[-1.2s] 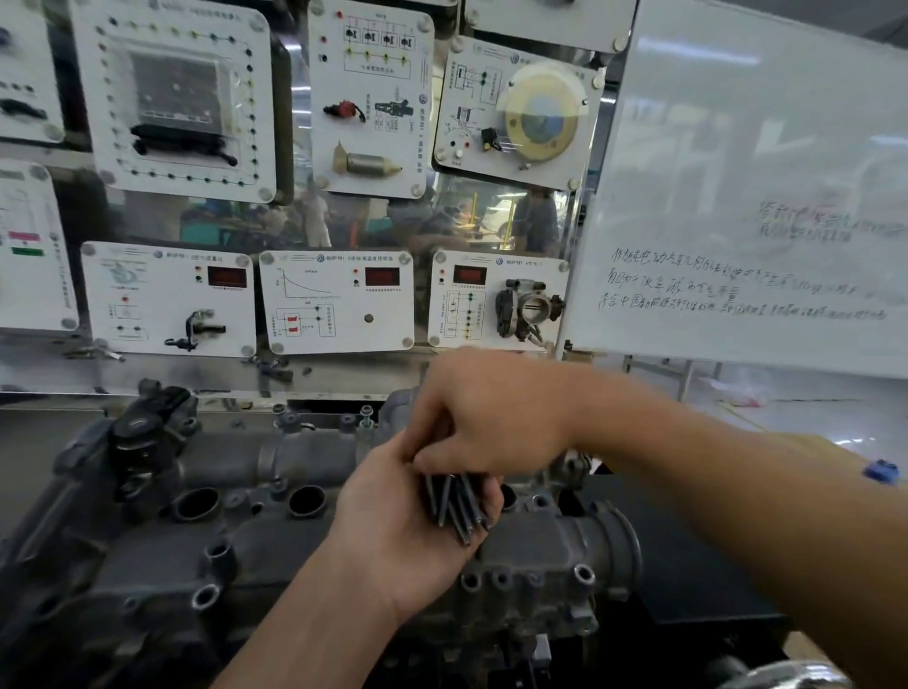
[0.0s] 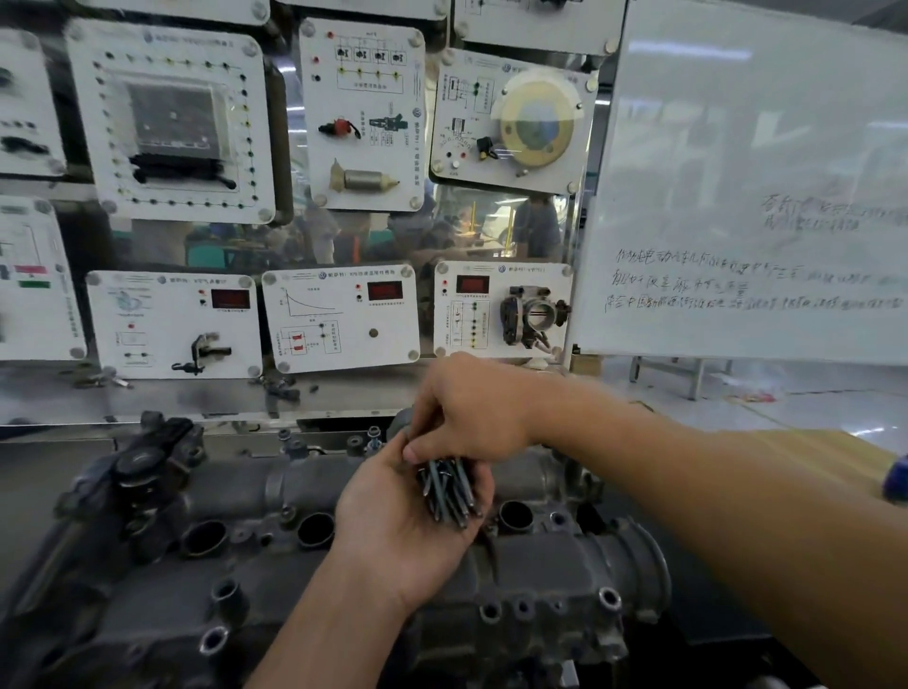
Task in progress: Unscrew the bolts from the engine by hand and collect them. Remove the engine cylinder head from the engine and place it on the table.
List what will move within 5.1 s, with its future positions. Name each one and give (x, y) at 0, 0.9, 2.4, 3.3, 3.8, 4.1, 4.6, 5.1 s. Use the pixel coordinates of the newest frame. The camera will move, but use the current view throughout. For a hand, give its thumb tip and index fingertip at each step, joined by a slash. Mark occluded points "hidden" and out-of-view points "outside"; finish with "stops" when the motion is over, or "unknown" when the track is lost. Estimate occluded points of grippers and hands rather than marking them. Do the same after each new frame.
bunch of long dark bolts: (448, 490) (436, 484) (376, 487) (382, 490) hidden hidden hidden outside
left hand: (424, 423)/(463, 402) (399, 424)/(445, 426) (344, 441)/(392, 434) (364, 439)/(401, 433) (685, 453)/(752, 454) outside outside outside
right hand: (398, 447)/(412, 450) (411, 327)/(440, 355) (291, 407)/(310, 412) (343, 433)/(384, 450) (643, 452)/(649, 510) outside outside outside

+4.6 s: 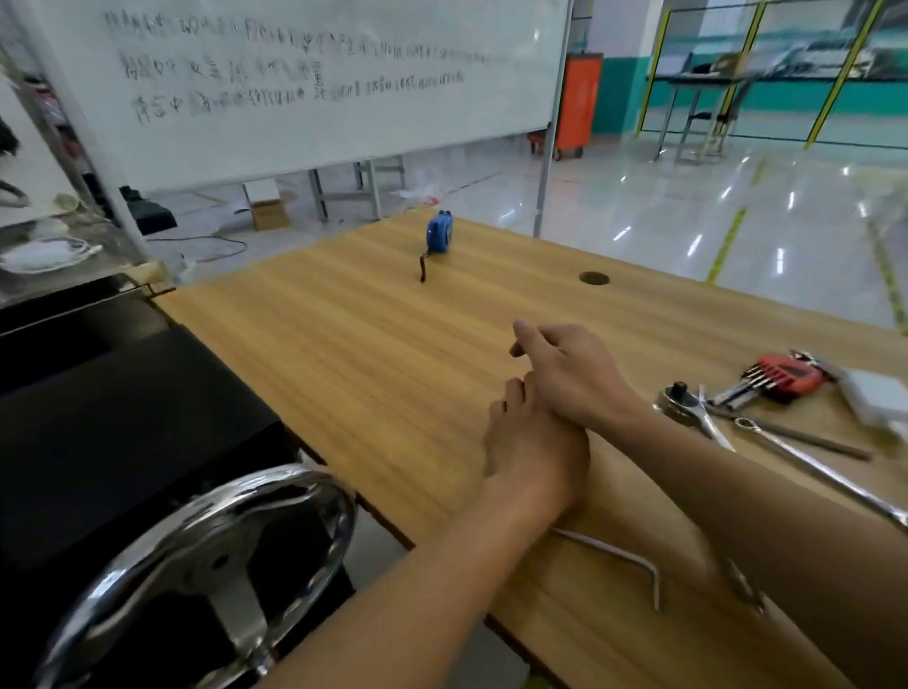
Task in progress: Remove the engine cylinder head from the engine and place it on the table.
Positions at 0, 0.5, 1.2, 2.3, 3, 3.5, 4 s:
grey metal cylinder head cover: hidden hidden hidden hidden hidden (354, 251) (410, 324)
left hand: (564, 424)/(552, 381) (534, 373)/(484, 330) unknown
right hand: (515, 316)/(513, 364) (562, 254)/(514, 313) unknown

